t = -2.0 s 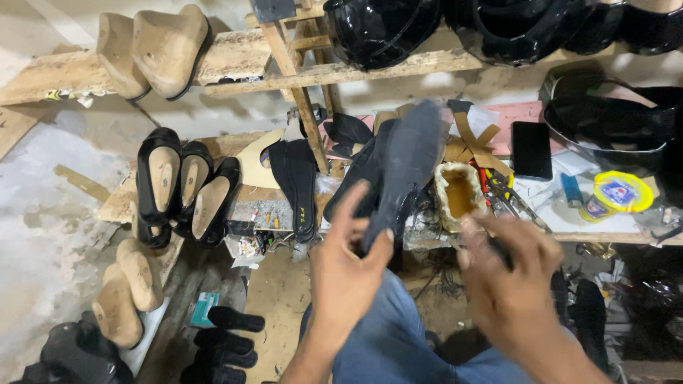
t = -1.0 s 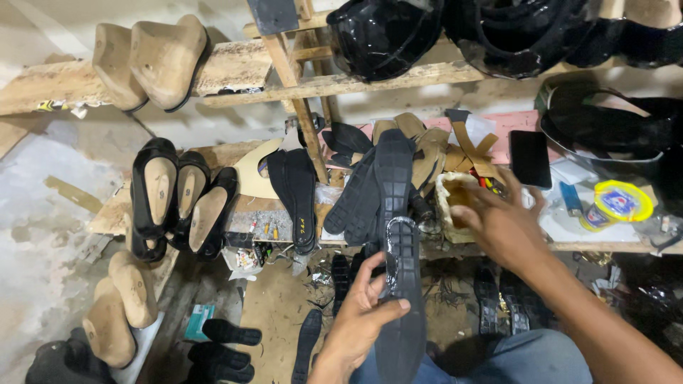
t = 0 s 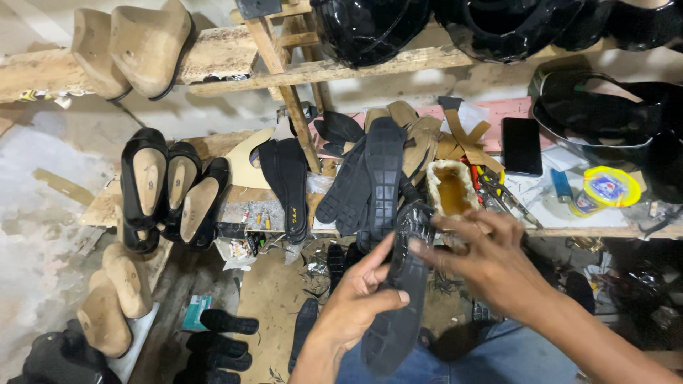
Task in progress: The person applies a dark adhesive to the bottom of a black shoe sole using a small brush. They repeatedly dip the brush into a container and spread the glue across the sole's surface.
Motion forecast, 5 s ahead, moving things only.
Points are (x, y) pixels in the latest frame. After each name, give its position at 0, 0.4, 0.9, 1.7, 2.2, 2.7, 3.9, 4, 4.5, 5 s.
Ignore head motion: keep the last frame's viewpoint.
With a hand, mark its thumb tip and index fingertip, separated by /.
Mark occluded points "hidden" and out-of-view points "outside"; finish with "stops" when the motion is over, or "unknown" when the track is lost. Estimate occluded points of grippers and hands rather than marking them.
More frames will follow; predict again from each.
black rubber shoe sole: (400, 288) (391, 270) (390, 267) (403, 266) (398, 248) (385, 239) (368, 213) (378, 238) (392, 245) (390, 258)
left hand: (405, 302)/(399, 233) (393, 262)/(381, 231) (392, 281)/(385, 233) (404, 269)/(404, 225) (404, 269)/(396, 214) (395, 253)/(379, 208) (368, 212)/(336, 182) (378, 217)/(361, 190) (385, 221)/(381, 204) (387, 257)/(379, 221)
right hand: (462, 267)/(412, 254) (445, 227)/(436, 201) (445, 208)/(437, 206) (449, 264)/(426, 241) (458, 251)/(418, 235) (448, 250)/(437, 253) (451, 221)/(466, 196) (450, 220)/(460, 213) (425, 269)/(419, 223) (453, 262)/(413, 262)

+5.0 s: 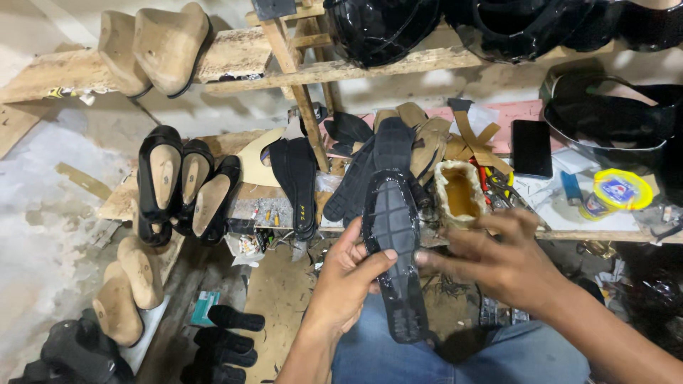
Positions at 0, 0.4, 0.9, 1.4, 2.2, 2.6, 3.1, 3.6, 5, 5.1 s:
black rubber shoe sole: (396, 256) (390, 252) (395, 268) (416, 276) (378, 245) (399, 255) (395, 251) (400, 253) (248, 274) (243, 299)
left hand: (393, 255)/(386, 219) (386, 254)/(364, 213) (390, 267)/(373, 216) (410, 287)/(404, 218) (330, 219)/(380, 210) (343, 226)/(391, 202) (331, 222)/(382, 198) (329, 220)/(389, 191) (218, 291)/(242, 261) (213, 319)/(233, 295)
right hand: (459, 261)/(419, 260) (466, 257)/(423, 248) (461, 206)/(466, 203) (477, 252)/(408, 218) (428, 277)/(432, 221) (451, 267)/(390, 250) (465, 280)/(385, 285) (481, 252)/(391, 244) (417, 292)/(401, 248) (448, 280)/(437, 246)

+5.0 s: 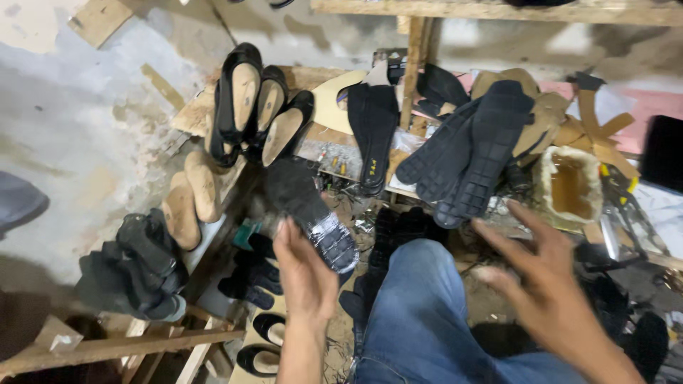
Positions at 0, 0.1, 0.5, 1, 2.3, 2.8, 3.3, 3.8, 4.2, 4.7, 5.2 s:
black rubber shoe sole: (309, 215) (295, 237) (327, 303) (359, 263) hidden hidden hidden hidden hidden hidden hidden
black rubber shoe sole: (486, 153) (486, 153) (486, 153) (486, 153) (486, 153) (503, 142) (492, 159) (500, 227) (507, 231) (516, 255) (541, 251)
left hand: (280, 225)/(304, 201) (266, 248)/(285, 231) (302, 283)/(319, 281) (341, 241)/(352, 246) (388, 270)/(392, 261) (483, 189)/(455, 151) (483, 181)/(470, 160) (465, 227)/(463, 199) (470, 229)/(462, 206) (477, 235)/(478, 212) (491, 242)/(475, 198)
right hand: (483, 281)/(479, 231) (516, 276)/(512, 238) (541, 317)/(546, 292) (520, 335)/(528, 302) (546, 292)/(541, 285) (516, 342)/(509, 320) (553, 224)/(568, 195) (563, 204)/(573, 194) (574, 211)/(562, 213) (546, 274)/(522, 251) (546, 277)/(520, 242)

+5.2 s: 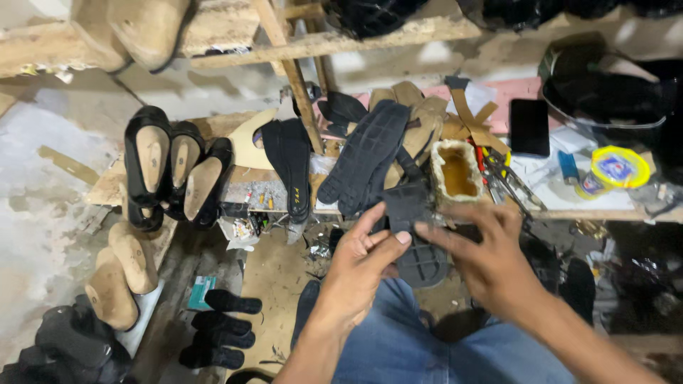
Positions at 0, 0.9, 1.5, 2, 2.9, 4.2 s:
black rubber shoe sole: (414, 235) (419, 163) (384, 259) (383, 257) (399, 262) (399, 245)
left hand: (405, 236)/(389, 201) (384, 211)/(353, 167) (388, 254)/(375, 215) (380, 271)/(375, 221) (398, 277)/(397, 223) (398, 258)/(399, 218)
right hand: (459, 254)/(426, 230) (460, 235)/(465, 197) (426, 236)/(426, 192) (452, 194)/(443, 184) (460, 228)/(410, 213) (450, 226)/(413, 212)

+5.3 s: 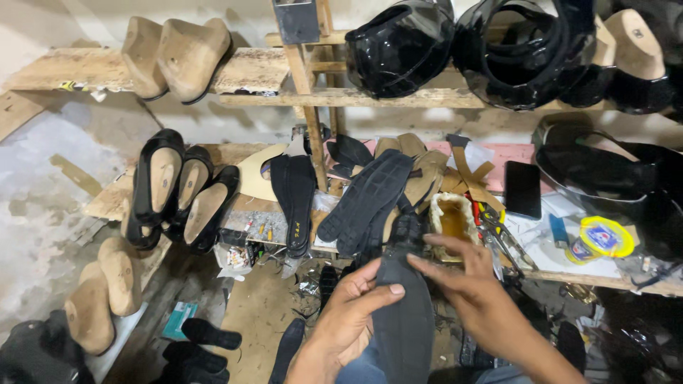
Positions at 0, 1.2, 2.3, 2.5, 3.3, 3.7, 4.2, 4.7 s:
black rubber shoe sole: (403, 297) (385, 261) (367, 213) (366, 225) (400, 262) (389, 296) (384, 288) (390, 295)
left hand: (400, 289)/(407, 264) (394, 276)/(386, 233) (379, 254)/(358, 197) (357, 236)/(323, 195) (402, 261)/(399, 241) (392, 288)/(384, 242) (388, 287)/(369, 250) (392, 298)/(375, 242)
right hand: (447, 289)/(418, 264) (451, 286)/(420, 269) (454, 268)/(447, 238) (459, 258)/(465, 240) (426, 286)/(436, 230) (448, 301)/(413, 284) (452, 259)/(436, 226) (454, 234)/(441, 227)

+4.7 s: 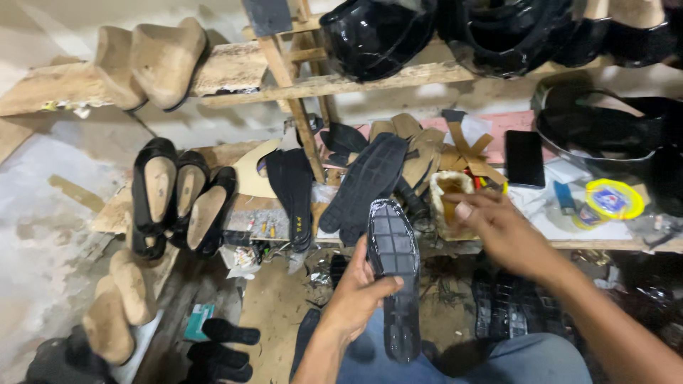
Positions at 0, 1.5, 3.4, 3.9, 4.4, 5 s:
black rubber shoe sole: (397, 279) (393, 268) (305, 338) (209, 357) hidden hidden
black rubber shoe sole: (366, 181) (366, 181) (366, 181) (366, 181) (366, 181) (387, 188)
left hand: (399, 283)/(378, 229) (335, 236)/(388, 210) (262, 337)/(280, 333) (183, 356)/(198, 357) (343, 242)/(336, 232) (390, 211)/(375, 199)
right hand: (456, 213)/(443, 206) (446, 308)/(419, 243) (423, 277)/(395, 243) unknown

